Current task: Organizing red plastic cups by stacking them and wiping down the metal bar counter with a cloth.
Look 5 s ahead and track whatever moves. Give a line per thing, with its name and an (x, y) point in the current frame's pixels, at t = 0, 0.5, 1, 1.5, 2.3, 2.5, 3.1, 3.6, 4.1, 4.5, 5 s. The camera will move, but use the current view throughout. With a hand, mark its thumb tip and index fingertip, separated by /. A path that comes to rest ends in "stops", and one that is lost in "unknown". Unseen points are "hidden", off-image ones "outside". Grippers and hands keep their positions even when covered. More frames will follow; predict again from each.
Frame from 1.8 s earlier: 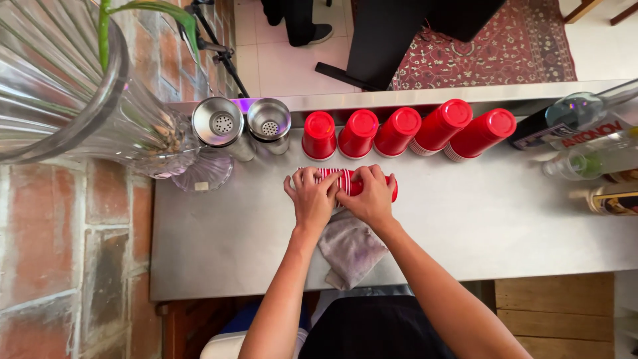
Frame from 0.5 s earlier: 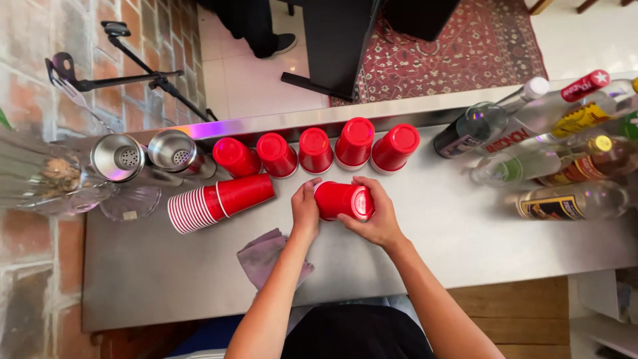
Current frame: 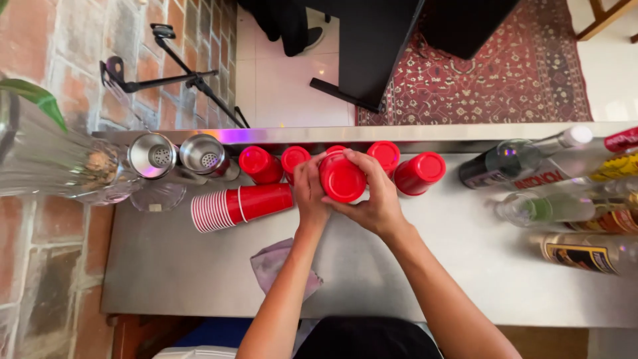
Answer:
stack of red plastic cups: (240, 206) (240, 206) (224, 216) (239, 225) (252, 226) (251, 226) (252, 227) (206, 229) (204, 207) stops
stack of red plastic cups: (343, 177) (340, 158) stops
stack of red plastic cups: hidden hidden hidden hidden hidden hidden hidden (318, 222) (321, 218) (309, 186) (295, 161)
left hand: (312, 167)/(323, 159) (320, 165)/(320, 152) (232, 207)/(224, 197) (239, 217)/(244, 202) (256, 221)/(252, 208) (256, 222)/(252, 209) (261, 228)/(256, 212) (228, 228)/(215, 211) (298, 208)/(298, 194) (279, 178)/(283, 163) (277, 173)/(275, 163)
right hand: (326, 201)/(350, 153) (335, 172)/(340, 155) (267, 219)/(262, 198) (260, 233)/(264, 205) (276, 234)/(281, 201) (270, 236)/(277, 203) (265, 237)/(271, 207) (293, 235)/(301, 207) (318, 234)/(342, 200) (290, 207)/(322, 173) (294, 177)/(296, 158)

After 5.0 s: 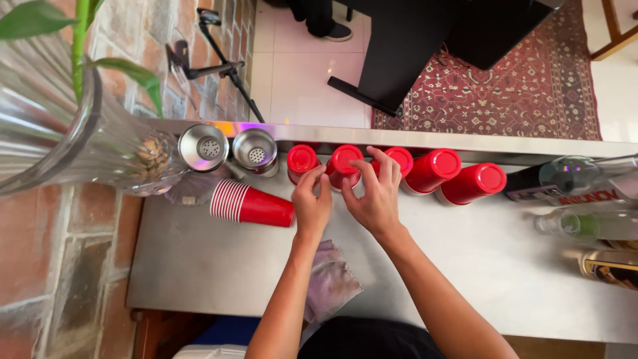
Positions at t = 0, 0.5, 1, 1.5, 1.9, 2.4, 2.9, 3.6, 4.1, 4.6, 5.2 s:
stack of red plastic cups: (251, 204) (249, 209) (312, 222) (396, 239) (460, 243) (432, 237) (423, 225) (423, 225) (423, 225) (423, 225) (466, 220)
stack of red plastic cups: hidden hidden hidden hidden hidden (502, 245) (495, 235) (337, 202) (311, 162) (306, 152) (306, 152)
left hand: (324, 174)/(322, 164) (238, 200)/(216, 188) (311, 213)/(307, 198) (398, 235)/(394, 216) (458, 242)/(455, 229) (415, 221)/(416, 205) (466, 224)/(467, 216) (302, 195)/(304, 182) (292, 190)/(281, 165) (335, 195)/(335, 190) (450, 220)/(446, 215)
right hand: (347, 181)/(353, 162) (276, 227)/(273, 195) (318, 230)/(333, 206) (392, 247)/(413, 225) (455, 255)/(476, 232) (489, 257)/(511, 232) (507, 246)/(541, 221) (337, 232)/(361, 186) (291, 179)/(315, 152) (348, 197)/(350, 187) (461, 221)/(483, 209)

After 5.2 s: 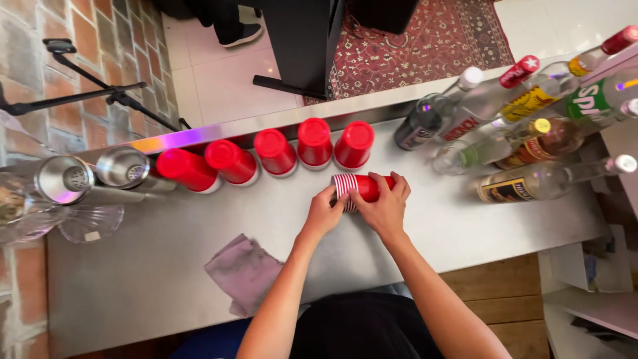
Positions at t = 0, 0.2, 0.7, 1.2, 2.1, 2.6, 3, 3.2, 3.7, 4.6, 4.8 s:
stack of red plastic cups: (357, 189) (365, 191) (335, 196) (294, 186) (294, 186) (294, 186) (282, 180) (264, 188) (286, 191) (322, 197) (311, 200)
stack of red plastic cups: hidden hidden (382, 187) (370, 192) (358, 135) (357, 130) stops
left hand: (347, 194)/(345, 190) (356, 195)/(354, 193) (324, 202)/(318, 195) (360, 193)/(353, 188) (334, 144)/(337, 134) (345, 151)/(340, 138) (270, 182)/(270, 180) (248, 187)/(236, 177) (272, 204)/(274, 200) (314, 213)/(311, 206) (304, 213)/(301, 205)
right hand: (354, 192)/(372, 175) (361, 197)/(379, 177) (367, 197)/(384, 175) (366, 200)/(377, 180) (344, 145)/(377, 107) (350, 145)/(372, 111) (335, 174)/(335, 167) (288, 194)/(294, 168) (272, 200)/(289, 179) (311, 213)/(324, 185) (327, 211)/(338, 184)

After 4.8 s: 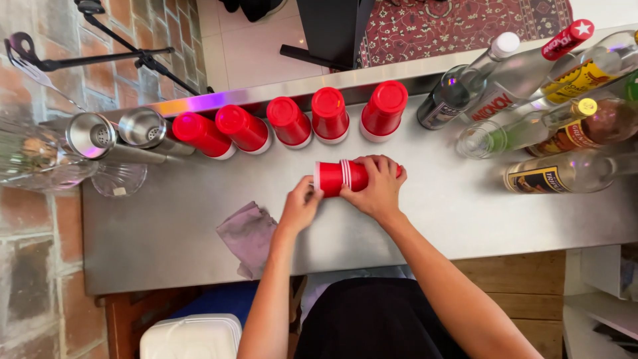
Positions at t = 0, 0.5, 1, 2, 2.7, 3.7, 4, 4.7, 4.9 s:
stack of red plastic cups: (329, 178) (305, 161) (305, 161) (319, 169) (364, 180) (285, 128) (287, 116) (280, 107) (280, 107)
stack of red plastic cups: (369, 176) (379, 174) (358, 145) (326, 105) stops
left hand: (321, 191)/(319, 182) (356, 181)/(350, 177) (317, 144)/(334, 137) (306, 165)/(297, 144) (330, 167)/(345, 168) (269, 139)/(265, 120) (276, 141)/(270, 123) (251, 199)/(251, 191) (257, 220)/(235, 214)
right hand: (345, 190)/(358, 163) (365, 191)/(378, 161) (349, 166)/(384, 118) (342, 146)/(363, 131) (359, 198)/(383, 152) (272, 150)/(299, 108) (273, 145)/(301, 110) (295, 191)/(297, 165) (292, 206)/(292, 181)

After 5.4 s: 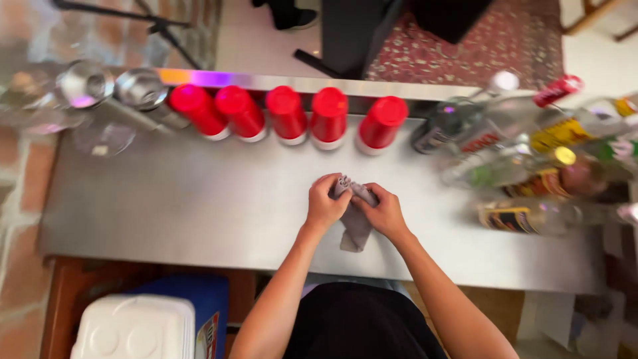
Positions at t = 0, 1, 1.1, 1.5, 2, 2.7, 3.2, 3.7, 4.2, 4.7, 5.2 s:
mauve cleaning cloth: (355, 209) (402, 195) (398, 197) (325, 193) (397, 219) (437, 237) (390, 215) (373, 198) (353, 178) (320, 181) (320, 193)
left hand: (348, 184)/(342, 174) (293, 194)/(290, 175) (276, 195)/(273, 175) (237, 202)/(238, 177) (233, 199)/(236, 179) (274, 201)/(278, 182) (330, 202)/(326, 178) (319, 205)/(314, 182) (303, 205)/(296, 181) (237, 199)/(232, 184) (144, 213)/(131, 201)
right hand: (354, 199)/(358, 192) (380, 191)/(380, 178) (372, 193)/(379, 173) (278, 201)/(297, 170) (371, 196)/(394, 183) (400, 221)/(424, 202) (347, 231)/(351, 206) (343, 224)/(337, 199) (317, 205)/(310, 178) (280, 172)/(295, 148) (285, 179)/(303, 157)

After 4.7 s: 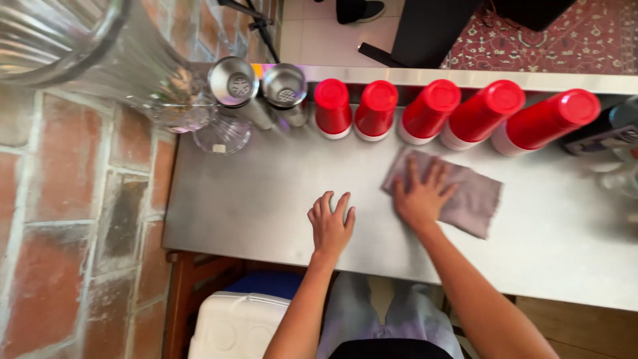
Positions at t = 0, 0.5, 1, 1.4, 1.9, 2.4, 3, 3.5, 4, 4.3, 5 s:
mauve cleaning cloth: (444, 191) (445, 204) (328, 194) (323, 169) (315, 167) (379, 179) (298, 191) (319, 208) (345, 234) (439, 244) (547, 266)
left hand: (352, 209)/(347, 193) (260, 223)/(248, 211) (246, 221)/(240, 214) (239, 224)/(224, 217) (241, 222)/(216, 215) (238, 222)/(213, 217) (229, 230)/(216, 217) (237, 239)/(239, 225) (294, 251)/(291, 237) (363, 247)/(371, 231) (445, 256)/(451, 240)
right hand: (396, 181)/(413, 155) (403, 188)/(422, 165) (302, 222)/(299, 192) (286, 170)/(295, 145) (278, 175)/(289, 148) (337, 183)/(353, 152) (281, 225)/(269, 198) (282, 227)/(279, 196) (311, 271)/(301, 243) (392, 276)/(392, 238) (485, 277)/(497, 243)

